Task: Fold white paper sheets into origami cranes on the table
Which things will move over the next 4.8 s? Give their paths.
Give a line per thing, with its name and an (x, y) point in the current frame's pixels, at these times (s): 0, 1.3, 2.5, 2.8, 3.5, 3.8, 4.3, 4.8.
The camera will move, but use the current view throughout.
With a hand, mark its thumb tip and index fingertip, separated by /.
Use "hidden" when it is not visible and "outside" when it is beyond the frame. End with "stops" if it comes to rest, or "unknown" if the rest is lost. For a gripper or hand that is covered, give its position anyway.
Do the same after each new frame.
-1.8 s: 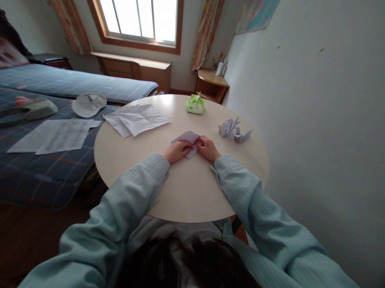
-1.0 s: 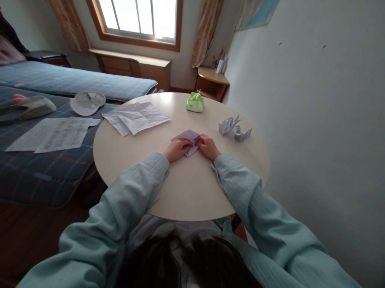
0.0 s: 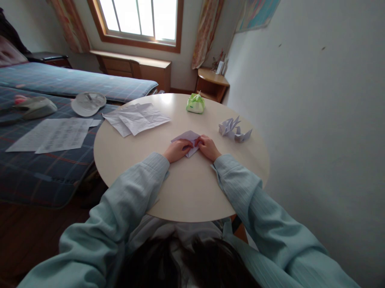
right hand: (200, 144)/(195, 146) (196, 142)/(193, 144) stops

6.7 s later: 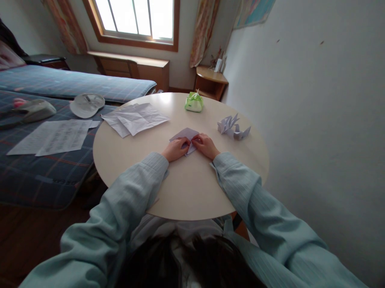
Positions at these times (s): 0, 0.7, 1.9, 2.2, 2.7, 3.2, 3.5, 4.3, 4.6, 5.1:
left hand: (188, 147)/(190, 147) (188, 147)/(191, 147) (188, 147)/(191, 147) (188, 147)/(191, 147) (191, 146)/(190, 145) (189, 146)/(190, 144) (190, 146)/(190, 144) (192, 150)/(193, 139) stops

